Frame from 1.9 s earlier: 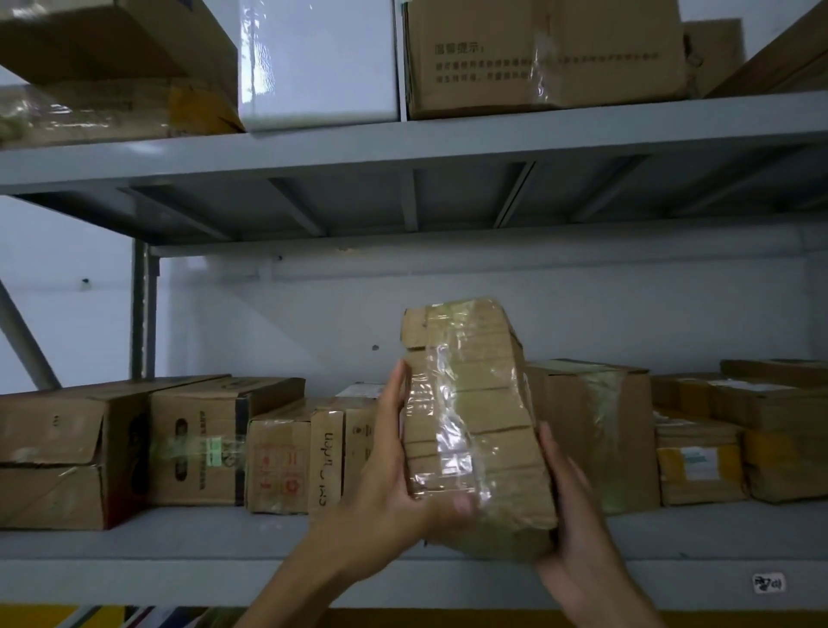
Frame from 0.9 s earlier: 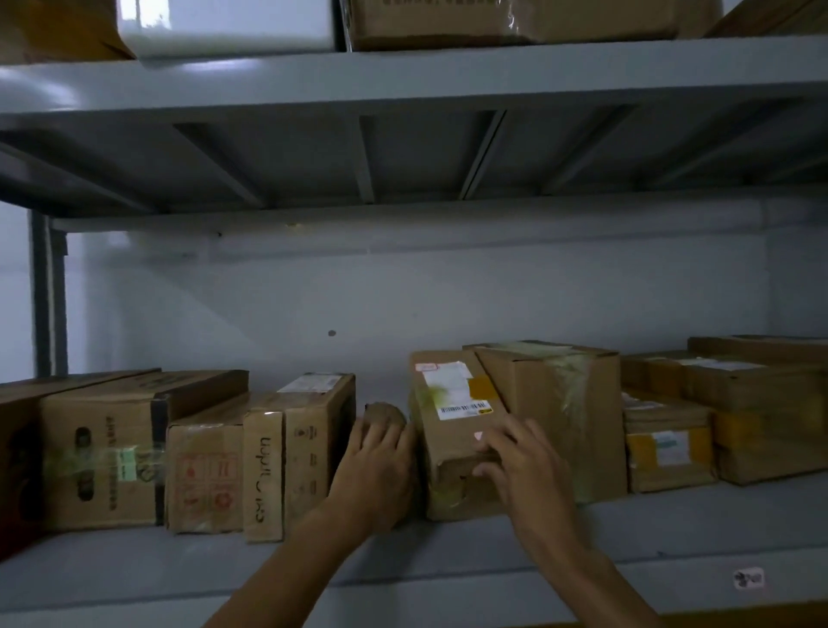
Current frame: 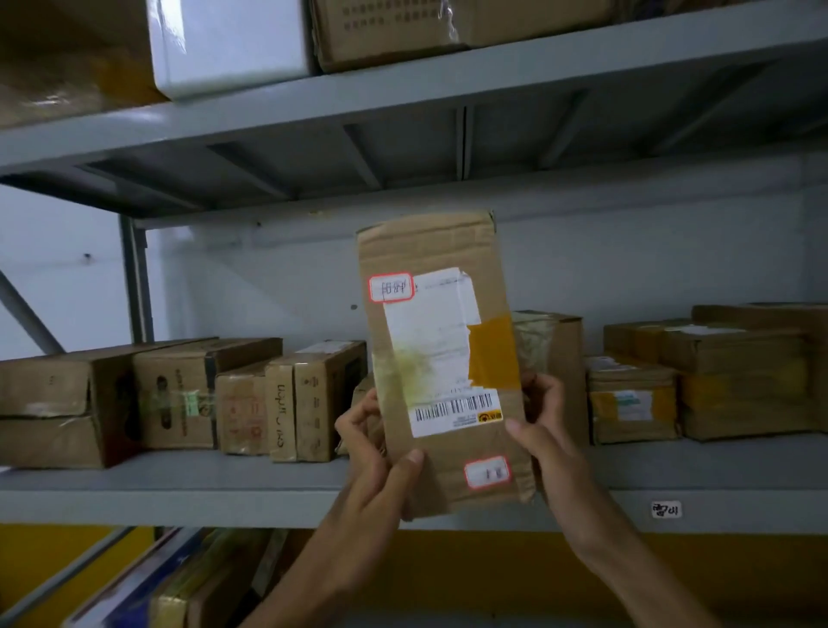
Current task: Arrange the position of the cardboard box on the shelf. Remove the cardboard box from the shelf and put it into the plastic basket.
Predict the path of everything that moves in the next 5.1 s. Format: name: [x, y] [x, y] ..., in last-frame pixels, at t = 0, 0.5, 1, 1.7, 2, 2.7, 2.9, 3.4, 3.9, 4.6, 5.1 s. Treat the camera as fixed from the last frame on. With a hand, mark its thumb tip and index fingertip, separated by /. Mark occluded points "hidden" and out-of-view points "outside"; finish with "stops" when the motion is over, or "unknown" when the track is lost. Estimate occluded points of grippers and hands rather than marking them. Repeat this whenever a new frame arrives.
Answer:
long cardboard box with label and orange tape patch: [444, 365] [445, 385] [436, 396] [607, 408] outside hidden hidden hidden hidden hidden hidden
left hand: [423, 441]/[384, 396] [414, 456]/[390, 415] [286, 362]/[295, 305] [563, 413]/[570, 401] [767, 565]/[784, 596] outside outside unknown
right hand: [509, 418]/[506, 377] [505, 420]/[502, 397] [484, 327]/[454, 300] [621, 422]/[623, 387] outside unknown

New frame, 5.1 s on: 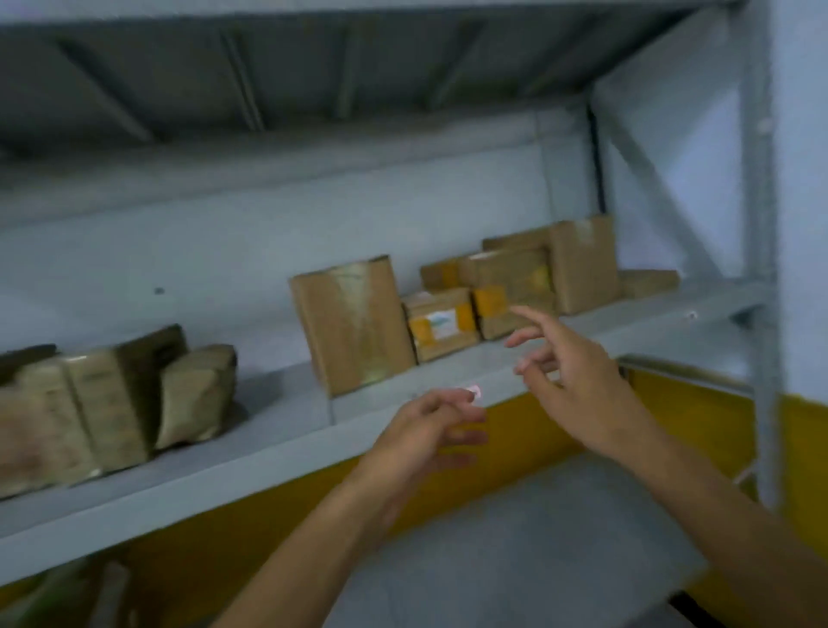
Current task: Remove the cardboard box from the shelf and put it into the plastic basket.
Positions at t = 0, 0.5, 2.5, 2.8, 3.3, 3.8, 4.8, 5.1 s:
large cardboard box with clear tape strip: [352, 324] [352, 324] [288, 285] [245, 338] [250, 347] stops
small cardboard box with orange tape band: [441, 322] [441, 322] [441, 322] [441, 322] [401, 320] [409, 301] [542, 276] outside
left hand: [471, 411]/[477, 401] [275, 376]/[284, 332] [229, 276]/[210, 233] [215, 317]/[166, 274] [230, 344]/[203, 301] [399, 305]/[405, 299] unknown
right hand: [521, 364]/[508, 312] [465, 265]/[461, 210] [374, 241]/[348, 247] [279, 326]/[294, 269] [365, 303]/[388, 264] [391, 338]/[420, 294] [521, 323]/[568, 268] outside

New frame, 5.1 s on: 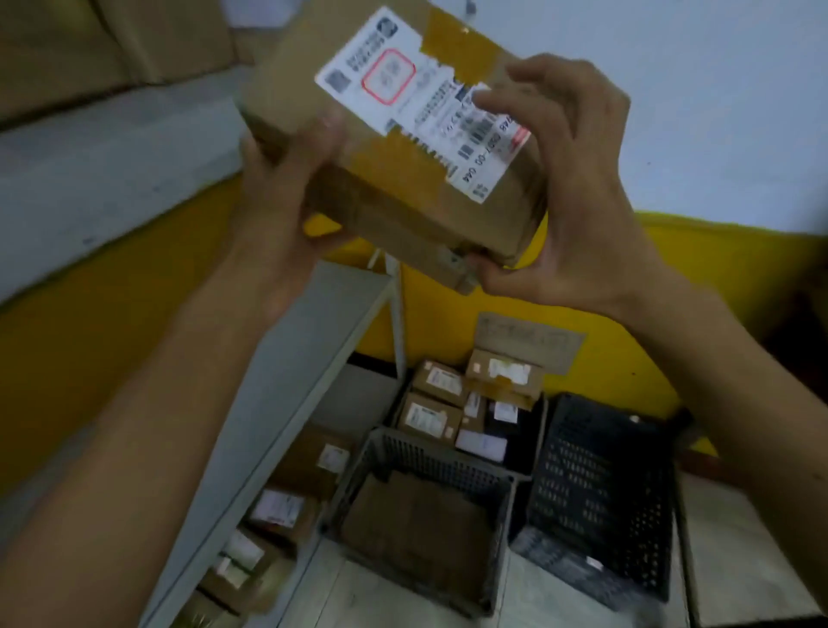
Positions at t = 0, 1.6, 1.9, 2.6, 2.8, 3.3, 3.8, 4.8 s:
small cardboard box with orange tape band: [408, 129] [457, 368] hidden hidden hidden hidden hidden hidden

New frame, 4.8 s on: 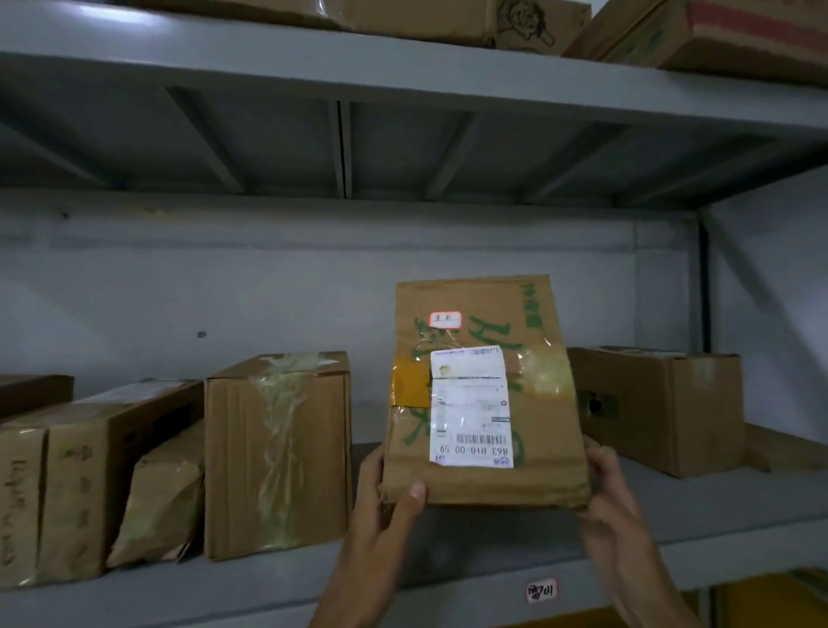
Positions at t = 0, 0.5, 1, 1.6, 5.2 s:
cardboard box with orange tape cross and green print: [481, 391] [454, 418] [429, 441] [405, 431] [405, 431]
cardboard box with green patch and hole: [660, 408] [660, 408] [660, 408] [662, 406] outside

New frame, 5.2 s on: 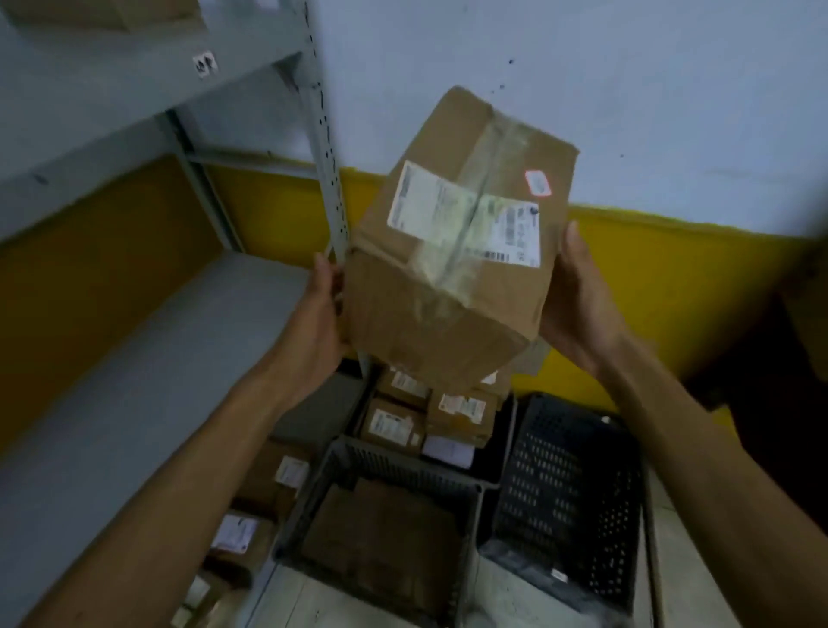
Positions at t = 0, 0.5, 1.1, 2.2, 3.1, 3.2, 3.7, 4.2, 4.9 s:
cardboard box with green patch and hole: [459, 240] [400, 345] [415, 364] hidden hidden hidden hidden hidden hidden
flat small cardboard box: [110, 13] [110, 13] [110, 13] [110, 13] outside outside hidden hidden hidden
left hand: [331, 250]/[376, 255] [373, 364]/[367, 367] [402, 370]/[373, 369] unknown
right hand: [545, 229]/[515, 220] [411, 352]/[424, 336] [421, 395]/[424, 380] outside [5, 21]/outside outside unknown

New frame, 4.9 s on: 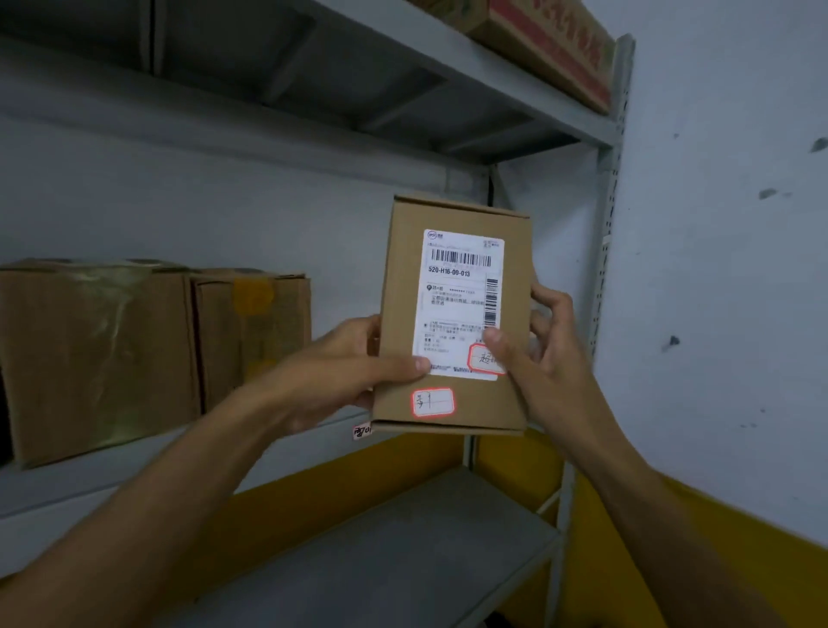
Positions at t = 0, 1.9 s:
flat small cardboard box: [454, 315] outside
left hand: [427, 363]/[427, 332] outside
right hand: [487, 336]/[518, 285] outside

